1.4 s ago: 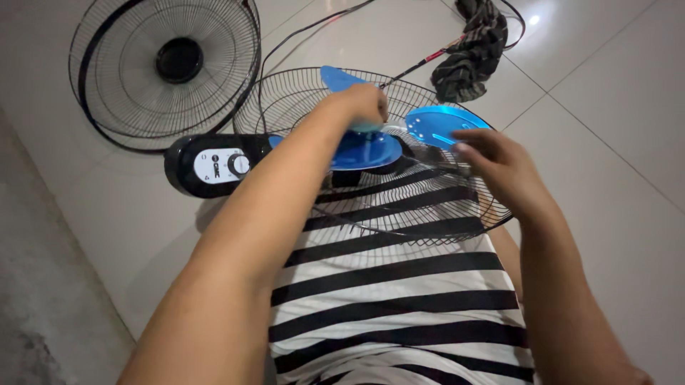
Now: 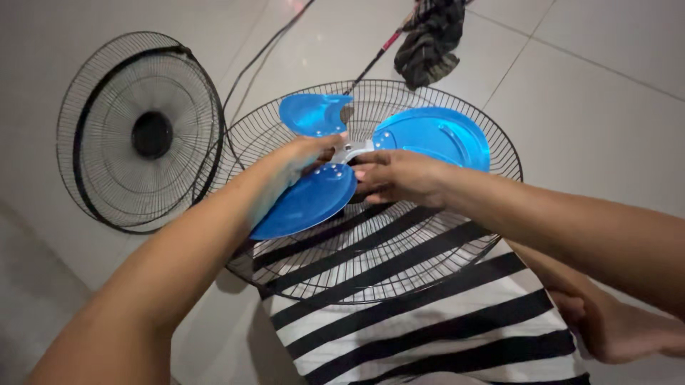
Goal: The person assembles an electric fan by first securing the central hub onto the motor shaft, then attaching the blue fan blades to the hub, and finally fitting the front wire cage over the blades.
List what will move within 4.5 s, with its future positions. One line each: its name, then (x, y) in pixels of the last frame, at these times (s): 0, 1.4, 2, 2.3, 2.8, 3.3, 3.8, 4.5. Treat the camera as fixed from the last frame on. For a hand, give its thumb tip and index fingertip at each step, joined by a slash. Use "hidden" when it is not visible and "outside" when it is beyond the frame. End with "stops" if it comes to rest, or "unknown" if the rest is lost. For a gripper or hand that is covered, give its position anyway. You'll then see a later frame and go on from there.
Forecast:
blue three-blade fan propeller: (349, 149) (328, 151) (320, 144) (331, 139) (321, 147) (314, 137) (316, 129) (318, 131)
black fan body with rear wire cage: (362, 187) (351, 186) (343, 179) (351, 177) (341, 180) (341, 175) (338, 166) (341, 161)
left hand: (343, 138)/(345, 158) (324, 142)/(330, 157) (311, 134)/(313, 149) (321, 135)/(319, 148) (318, 141)/(323, 151) (307, 134)/(311, 146) (309, 127)/(312, 136) (310, 127)/(311, 138)
right hand: (360, 174)/(352, 162) (441, 153)/(415, 134) (579, 192)/(574, 173) (493, 171)/(486, 160) (437, 142)/(424, 135) (406, 151)/(398, 133) (396, 155)/(389, 148) (398, 138)/(396, 135)

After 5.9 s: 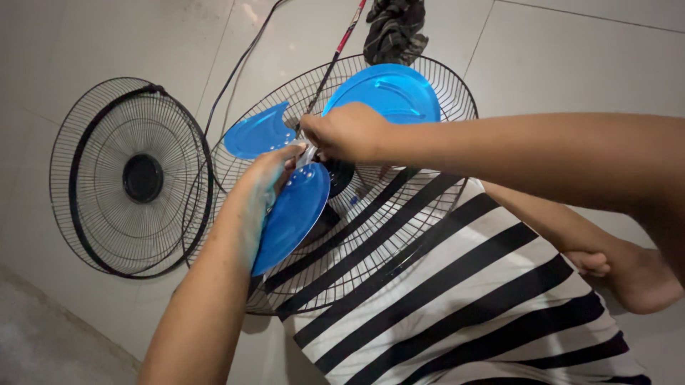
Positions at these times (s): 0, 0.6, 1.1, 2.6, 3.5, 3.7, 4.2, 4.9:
blue three-blade fan propeller: (306, 150) (303, 152) (302, 156) (312, 156) (302, 164) (296, 161) (294, 155) (293, 155)
left hand: (300, 147)/(306, 154) (300, 148)/(306, 155) (299, 150)/(308, 161) (307, 151)/(315, 157) (294, 160)/(300, 166) (287, 158)/(294, 166) (287, 146)/(285, 158) (286, 150)/(290, 159)
right hand: (321, 157)/(318, 139) (311, 158)/(314, 138) (310, 162)/(315, 145) (320, 162)/(330, 141) (313, 161)/(320, 135) (311, 152)/(312, 136) (306, 138)/(293, 119) (309, 146)/(298, 140)

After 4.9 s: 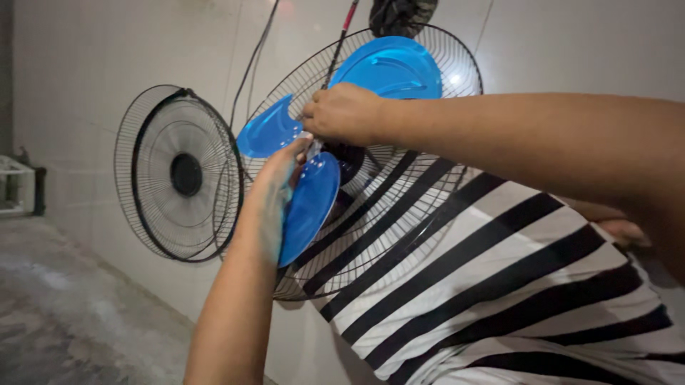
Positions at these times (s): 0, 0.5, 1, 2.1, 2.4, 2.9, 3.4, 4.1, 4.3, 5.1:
left hand: (307, 138)/(313, 145) (320, 146)/(328, 152) (315, 147)/(326, 151) (315, 147)/(325, 151) (314, 144)/(325, 150) (313, 141)/(325, 145) (311, 141)/(322, 147) (310, 138)/(319, 147) (309, 139)/(320, 145) (320, 140)/(331, 145)
right hand: (325, 130)/(314, 126) (338, 141)/(327, 139) (335, 145)/(309, 151) (338, 142)/(326, 136) (334, 138)/(321, 134) (329, 138)/(317, 119) (329, 133)/(311, 123) (323, 140)/(306, 130) (326, 138)/(308, 131) (336, 147)/(324, 123)

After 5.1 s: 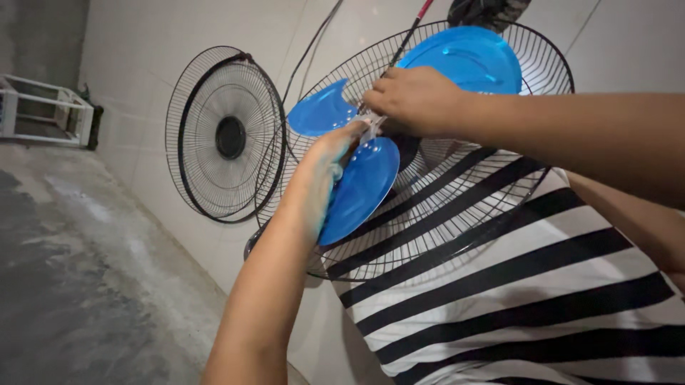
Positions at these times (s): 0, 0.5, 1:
right hand: (383, 130)/(376, 104) (385, 136)/(396, 125) (431, 132)/(418, 130)

